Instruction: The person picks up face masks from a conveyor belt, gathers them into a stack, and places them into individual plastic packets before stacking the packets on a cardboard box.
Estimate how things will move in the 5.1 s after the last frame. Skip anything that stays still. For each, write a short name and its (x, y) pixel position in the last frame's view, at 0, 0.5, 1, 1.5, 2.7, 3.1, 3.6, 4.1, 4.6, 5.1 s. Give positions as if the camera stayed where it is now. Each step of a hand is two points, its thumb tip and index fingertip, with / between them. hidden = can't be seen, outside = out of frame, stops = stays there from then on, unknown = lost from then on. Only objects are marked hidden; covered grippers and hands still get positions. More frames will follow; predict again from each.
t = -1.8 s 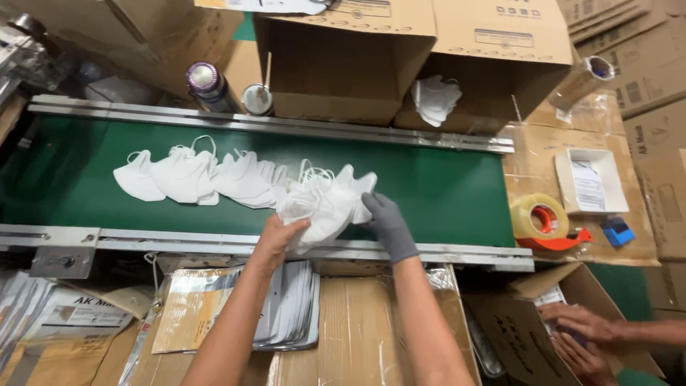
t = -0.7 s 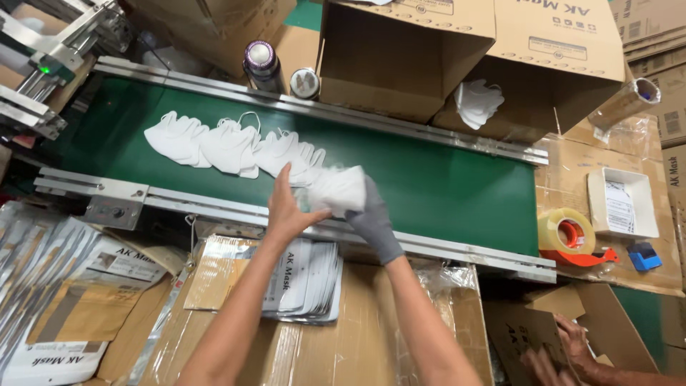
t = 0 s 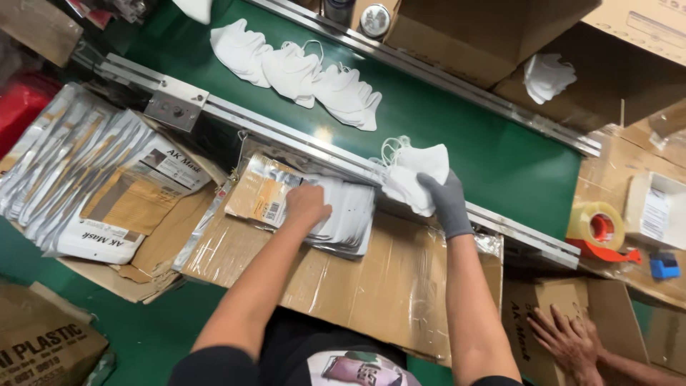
stack of white face masks: (415, 175) (336, 200) (363, 255) hidden hidden hidden hidden hidden hidden hidden
stack of white face masks: (347, 96) (347, 96) (347, 96) (347, 96) (347, 96) (462, 120) (406, 71) (382, 74) (321, 60) (356, 93)
white and orange mask packet: (273, 193) (289, 207) (321, 219) (363, 178) (398, 238) stops
left hand: (325, 205)/(318, 202) (323, 213)/(322, 206) (380, 210)/(378, 208) (370, 230)/(379, 231) (371, 185)/(365, 172) (391, 146)/(391, 134) (388, 169)/(391, 160) (336, 112)/(319, 85) (321, 90)/(314, 78) (349, 117)/(340, 107)
right hand: (414, 181)/(418, 170) (352, 203)/(345, 195) (355, 224)/(365, 202) (370, 201)/(379, 180) (447, 189)/(467, 197) (429, 128)/(442, 132) (396, 90)/(401, 88) (384, 105)/(389, 98) (360, 86)/(362, 73) (359, 125)/(369, 106)

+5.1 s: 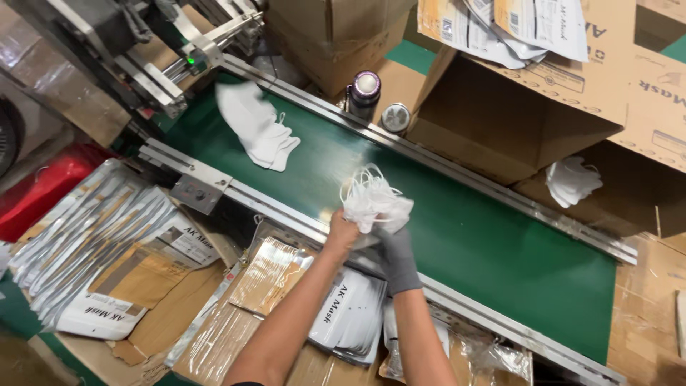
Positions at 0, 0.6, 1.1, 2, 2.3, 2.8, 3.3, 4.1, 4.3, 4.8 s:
stack of white face masks: (375, 204) (422, 212) (382, 277) (367, 295) (349, 330) outside hidden hidden hidden hidden
white and orange mask packet: (300, 287) (300, 287) (282, 280) (282, 279) (302, 294) (333, 306) (383, 279) (367, 385) (375, 372) (425, 354)
left hand: (368, 213)/(362, 199) (353, 249)/(344, 232) (339, 292)/(339, 291) (326, 287)/(326, 289) (323, 291)/(323, 288) (383, 334)/(376, 331) (371, 323)/(386, 305) (373, 353)/(367, 341) (379, 330)/(372, 321) (363, 302)/(359, 291)
right hand: (378, 223)/(390, 203) (402, 246)/(401, 223) (398, 270)/(401, 252) (383, 284)/(379, 274) (365, 298)/(374, 286) (369, 319)/(375, 311) (384, 304)/(395, 286) (377, 371)/(388, 364) (381, 360)/(384, 351) (441, 377)/(445, 356)

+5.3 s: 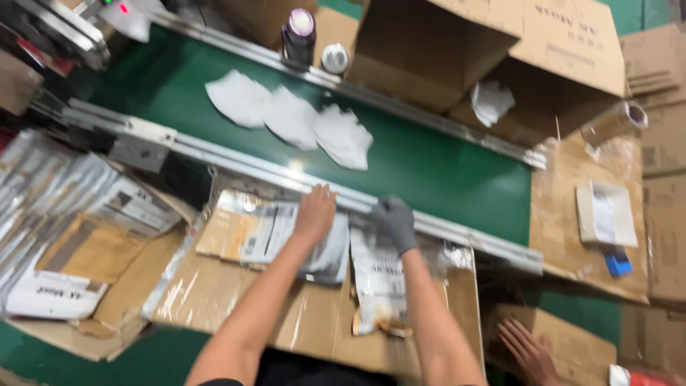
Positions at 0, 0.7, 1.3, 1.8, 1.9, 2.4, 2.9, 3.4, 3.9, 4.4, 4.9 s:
stack of white face masks: (343, 136) (377, 141) (342, 126) (370, 150) (376, 153) (371, 153) (323, 133) (327, 144) (383, 146) (343, 205) (344, 226)
white and orange mask packet: (255, 231) (255, 231) (255, 231) (255, 231) (255, 231) (255, 231) (255, 231) (255, 231) (259, 218) (258, 221) (296, 222)
left hand: (328, 206)/(331, 195) (330, 137)/(327, 136) (343, 149)/(339, 148) (338, 165)/(315, 140) (341, 175)/(324, 152) (254, 109)/(245, 101) (317, 149)/(306, 122) (324, 161)/(299, 127) (295, 228)/(293, 227) (303, 232)/(303, 229) (333, 226)/(332, 226)
right hand: (376, 206)/(383, 203) (376, 144)/(379, 138) (353, 135)/(354, 131) (371, 159)/(376, 149) (378, 162)/(386, 152) (379, 161)/(384, 154) (333, 142)/(336, 114) (332, 169)/(339, 143) (367, 175)/(373, 157) (351, 210)/(344, 204) (333, 238)/(347, 216)

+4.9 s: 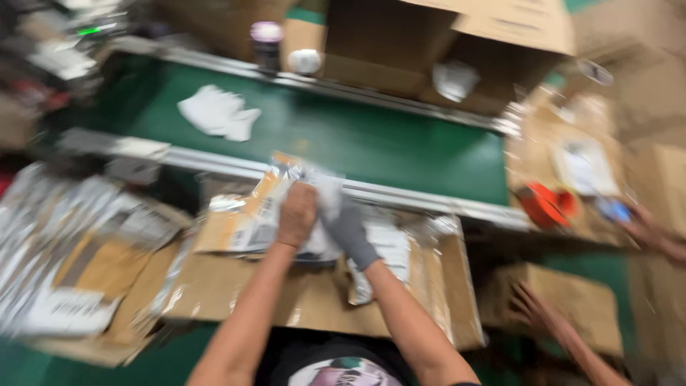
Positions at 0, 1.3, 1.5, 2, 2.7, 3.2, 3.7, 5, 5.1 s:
stack of white face masks: (219, 113) (219, 113) (219, 113) (219, 113) (219, 113) (219, 113) (269, 95) (339, 98) (318, 101)
white and orange mask packet: (281, 198) (325, 212) (329, 199) (286, 200) (384, 204) (367, 211) stops
left hand: (316, 198)/(314, 198) (325, 173)/(319, 166) (328, 174)/(322, 167) (356, 173)/(354, 160) (370, 280)/(381, 254) (351, 177)/(345, 156) (296, 112)/(292, 107) (247, 101)/(244, 98) (304, 123)/(301, 124)
right hand: (318, 209)/(329, 188) (340, 206)/(343, 197) (336, 192)/(339, 185) (334, 258)/(337, 241) (398, 209)/(404, 198) (399, 188)/(406, 173) (364, 140)/(364, 135) (346, 112)/(349, 104) (330, 112)/(335, 103)

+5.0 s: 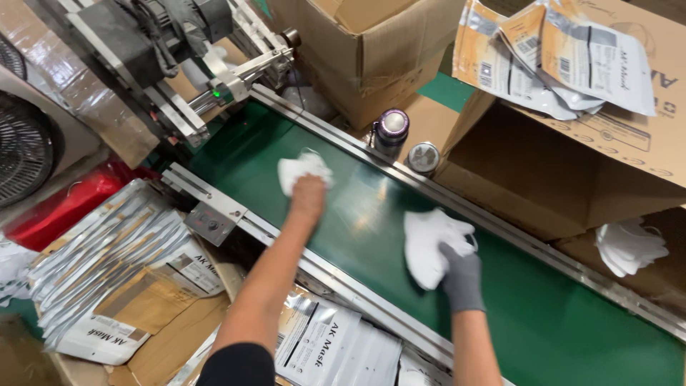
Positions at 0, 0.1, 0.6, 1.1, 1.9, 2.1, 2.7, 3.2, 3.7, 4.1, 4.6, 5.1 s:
stack of white face masks: (437, 244) (410, 235) (471, 314) (451, 291) (459, 303) (465, 319) (472, 305) (412, 262) (413, 279) (405, 312) (411, 368) outside
white and orange mask packet: (311, 338) (311, 338) (311, 338) (311, 338) (311, 338) (311, 338) (311, 338) (311, 338) (311, 338) (311, 338) (295, 315) (295, 310)
left hand: (332, 191)/(330, 186) (384, 235)/(381, 234) (400, 263)/(385, 240) (404, 265)/(388, 244) (405, 270)/(393, 253) (400, 273)/(393, 255) (340, 198)/(326, 182) (382, 274)/(374, 237) (378, 283)/(366, 232) (376, 301)/(376, 267) (347, 324)/(346, 320) (355, 320)/(355, 318)
right hand: (438, 245)/(444, 231) (420, 241)/(428, 227) (454, 301)/(457, 287) (409, 242)/(387, 219) (441, 252)/(438, 232) (460, 268)/(467, 252) (478, 299)/(491, 288) (402, 263)/(406, 243) (396, 285)/(413, 252) (413, 284)/(428, 258) (438, 332)/(447, 312) (434, 360)/(444, 337)

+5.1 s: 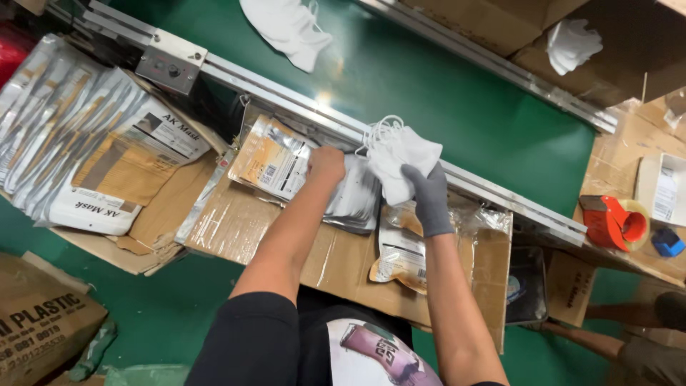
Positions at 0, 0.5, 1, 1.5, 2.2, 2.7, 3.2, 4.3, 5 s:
stack of white face masks: (401, 159) (327, 176) (359, 233) hidden hidden hidden hidden hidden hidden
stack of white face masks: (289, 30) (289, 30) (289, 30) (289, 30) (289, 30) (289, 30) (289, 30) (421, 22) (421, 20)
white and orange mask packet: (277, 159) (280, 179) (325, 209) (384, 176) (387, 251) (404, 218) (413, 240) hidden hidden
left hand: (333, 168)/(333, 167) (321, 187)/(321, 171) (379, 187)/(376, 183) (366, 187)/(375, 185) (394, 185)/(388, 177) (363, 151)/(363, 150) (364, 186)/(367, 180) (354, 61)/(339, 37) (291, 25)/(285, 12)
right hand: (407, 169)/(415, 153) (353, 176)/(344, 173) (366, 190)/(376, 174) (385, 177)/(389, 158) (393, 195)/(395, 190) (400, 236)/(404, 222) (423, 227)/(446, 213) (404, 63)/(406, 59) (415, 65)/(416, 59)

